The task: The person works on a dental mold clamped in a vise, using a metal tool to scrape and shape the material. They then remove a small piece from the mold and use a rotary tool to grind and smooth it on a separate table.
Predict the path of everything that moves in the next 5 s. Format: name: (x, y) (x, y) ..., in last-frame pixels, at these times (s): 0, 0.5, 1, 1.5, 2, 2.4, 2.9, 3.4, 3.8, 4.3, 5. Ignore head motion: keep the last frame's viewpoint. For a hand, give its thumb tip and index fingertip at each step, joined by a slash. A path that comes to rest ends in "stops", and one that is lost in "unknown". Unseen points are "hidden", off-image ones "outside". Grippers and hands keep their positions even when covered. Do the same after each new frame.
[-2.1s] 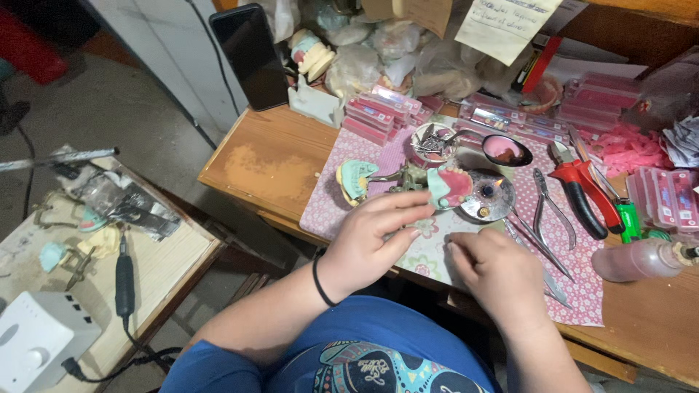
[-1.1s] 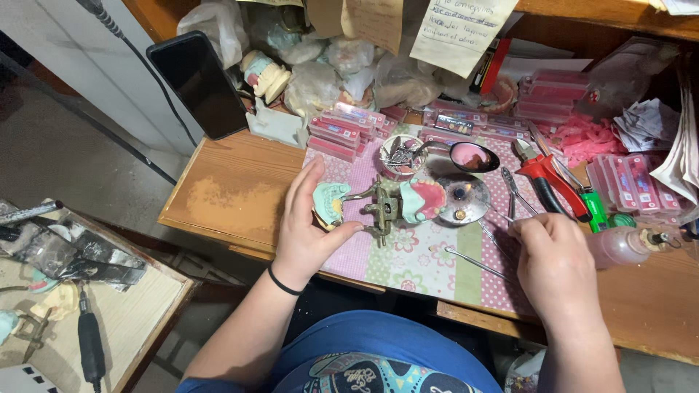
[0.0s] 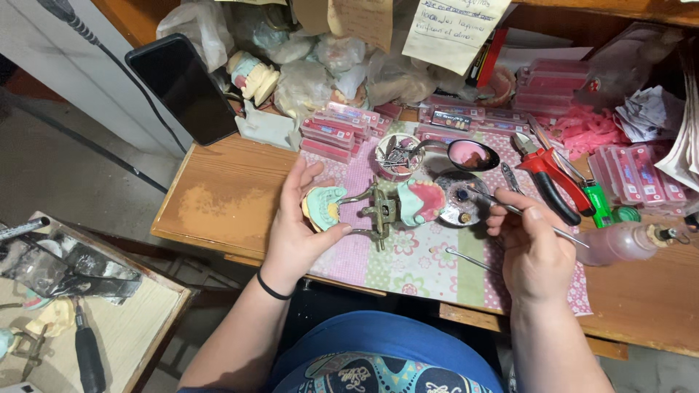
metal wax carving tool: (526, 216) (541, 214) (537, 186) (528, 182) (515, 208) (493, 240) (469, 256) (495, 265) (513, 224) (512, 226) (467, 257)
right hand: (530, 210)/(502, 195) (526, 209)/(529, 202) (543, 187)/(532, 176) (553, 192)/(534, 181) (539, 217)/(525, 208) (502, 245)/(490, 233) (473, 262)/(462, 252) (486, 261)/(473, 249) (516, 221)/(512, 219) (517, 226)/(513, 224) (467, 260)/(452, 246)

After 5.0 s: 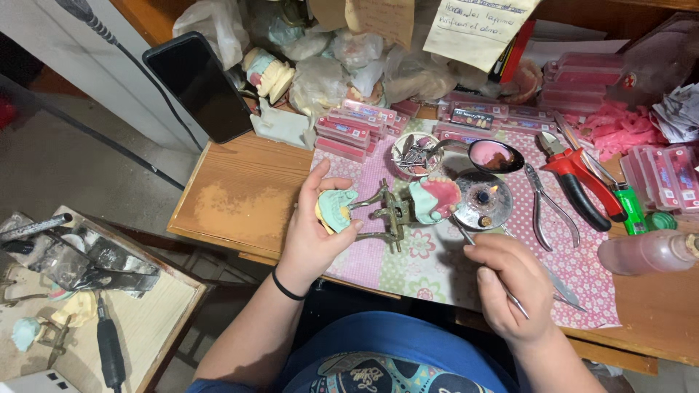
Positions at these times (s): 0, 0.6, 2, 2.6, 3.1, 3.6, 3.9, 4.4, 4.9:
hinged metal articulator with dental molds: (389, 210) (388, 209) (389, 210) (391, 211) (390, 211) (390, 213) (390, 213) (392, 216) (391, 224)
metal wax carving tool: (487, 265) (480, 264) (525, 263) (593, 226) (529, 233) (536, 267) stops
left hand: (358, 224)/(327, 164) (357, 224)/(328, 165) (358, 224)/(331, 164) (358, 225)/(331, 167) (357, 225)/(334, 169) (357, 227)/(339, 175) (357, 231)/(338, 175) (356, 232)/(341, 175) (352, 230)/(347, 178)
right hand: (487, 268)/(471, 252) (479, 269)/(466, 255) (521, 251)/(506, 246) (573, 225)/(563, 205) (533, 247)/(534, 239) (452, 266)/(450, 253) (460, 260)/(460, 255) (466, 258)/(475, 248) (460, 246)/(460, 240)

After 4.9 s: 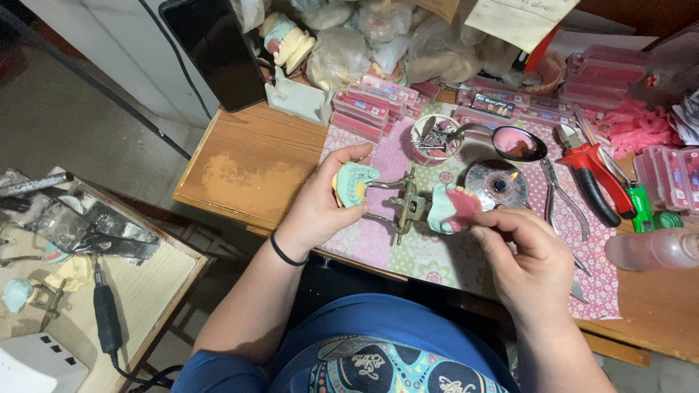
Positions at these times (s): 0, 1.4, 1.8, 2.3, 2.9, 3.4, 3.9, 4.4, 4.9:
hinged metal articulator with dental molds: (406, 202) (407, 203) (406, 203) (406, 203) (405, 202) (386, 208) (408, 226) (421, 225) (430, 232)
small artificial tooth: (472, 222) (457, 227) (457, 229) (456, 229) hidden hidden hidden hidden hidden
left hand: (366, 206)/(365, 151) (364, 209)/(361, 148) (363, 209)/(360, 149) (363, 209)/(360, 150) (368, 213)/(364, 153) (373, 272)/(337, 207) (414, 319)/(399, 250) (410, 207)/(380, 148) (425, 207)/(428, 165)
right hand: (477, 227)/(477, 221) (454, 234)/(457, 215) (455, 235)/(459, 220) (454, 236)/(457, 226) (454, 242)/(471, 203) (437, 267)/(458, 246) (420, 314)/(439, 246) (440, 313)/(450, 239) (420, 303)/(473, 195)

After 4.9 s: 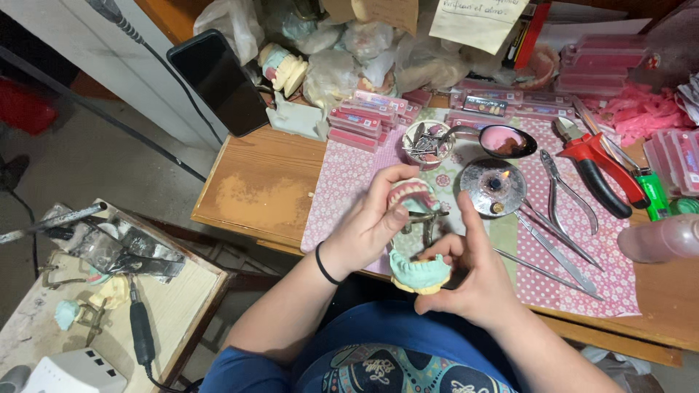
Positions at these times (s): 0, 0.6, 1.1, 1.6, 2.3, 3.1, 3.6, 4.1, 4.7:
hinged metal articulator with dental molds: (418, 236) (412, 240) (408, 247) (405, 248) (406, 249) (408, 249) (408, 249) (409, 248) (405, 233)
left hand: (402, 212)/(412, 172) (398, 241)/(426, 213) (416, 284)/(416, 223) (420, 278)/(410, 224) (422, 277)/(410, 224) (423, 276)/(410, 225) (424, 278)/(412, 226) (425, 268)/(412, 220) (411, 274)/(409, 206)
right hand: (417, 306)/(463, 197) (411, 281)/(440, 203) (410, 284)/(433, 215) (421, 279)/(437, 245) (422, 280)/(435, 245) (422, 279)/(438, 244) (425, 279)/(449, 241) (423, 280)/(443, 257) (406, 271)/(416, 258)

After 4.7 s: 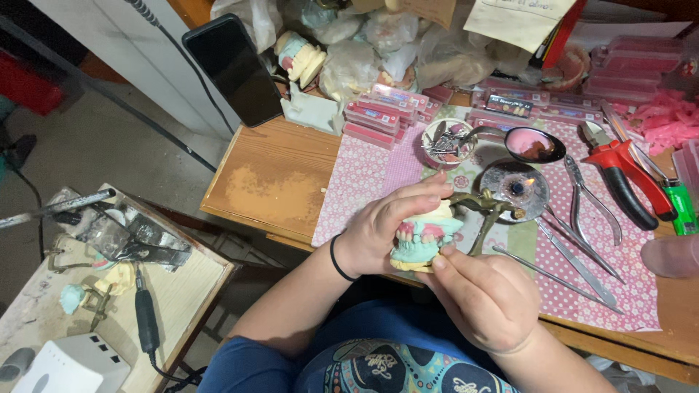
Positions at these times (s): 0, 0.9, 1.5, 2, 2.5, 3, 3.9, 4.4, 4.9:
hinged metal articulator with dental molds: (426, 235) (424, 237) (410, 232) (408, 226) (410, 226) (406, 204) stops
left hand: (431, 278)/(433, 207) (427, 283)/(431, 209) (425, 253)/(413, 204) (410, 244)/(423, 194) (402, 275)/(434, 200) (425, 185)/(429, 150) (420, 174)/(420, 134) (404, 186)/(396, 118) (314, 159)/(316, 142)
right hand: (425, 273)/(437, 261) (418, 276)/(432, 264) (420, 268)/(439, 251) (407, 263)/(434, 231) (412, 263)/(438, 234) (408, 264)/(434, 235) (405, 268)/(433, 241) (408, 269)/(435, 244) (436, 260)/(445, 231)

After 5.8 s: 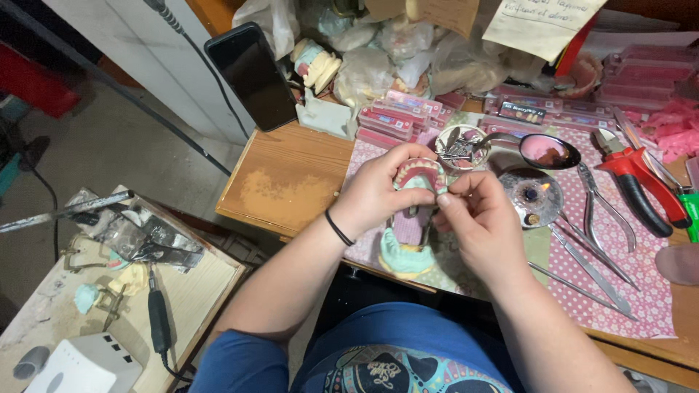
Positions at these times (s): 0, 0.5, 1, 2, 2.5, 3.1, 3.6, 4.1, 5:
hinged metal articulator with dental molds: (412, 218) (399, 222) (409, 223) (407, 200) (406, 199) (406, 199) (406, 196) (405, 198) (415, 199)
small artificial tooth: (443, 191) hidden hidden hidden hidden hidden hidden hidden (481, 251)
left hand: (436, 201)/(431, 154) (430, 230)/(461, 190) (442, 220)/(474, 168) (456, 241)/(455, 224) (449, 236)/(448, 229) (447, 232)/(448, 229) (445, 227)/(443, 228) (447, 218)/(445, 220) (480, 246)/(474, 244)
right hand: (444, 199)/(454, 190) (446, 237)/(461, 237) (450, 245)/(489, 198) (452, 247)/(481, 198) (449, 249)/(475, 199) (448, 246)/(471, 199) (452, 247)/(473, 198) (451, 247)/(472, 200) (484, 256)/(473, 250)

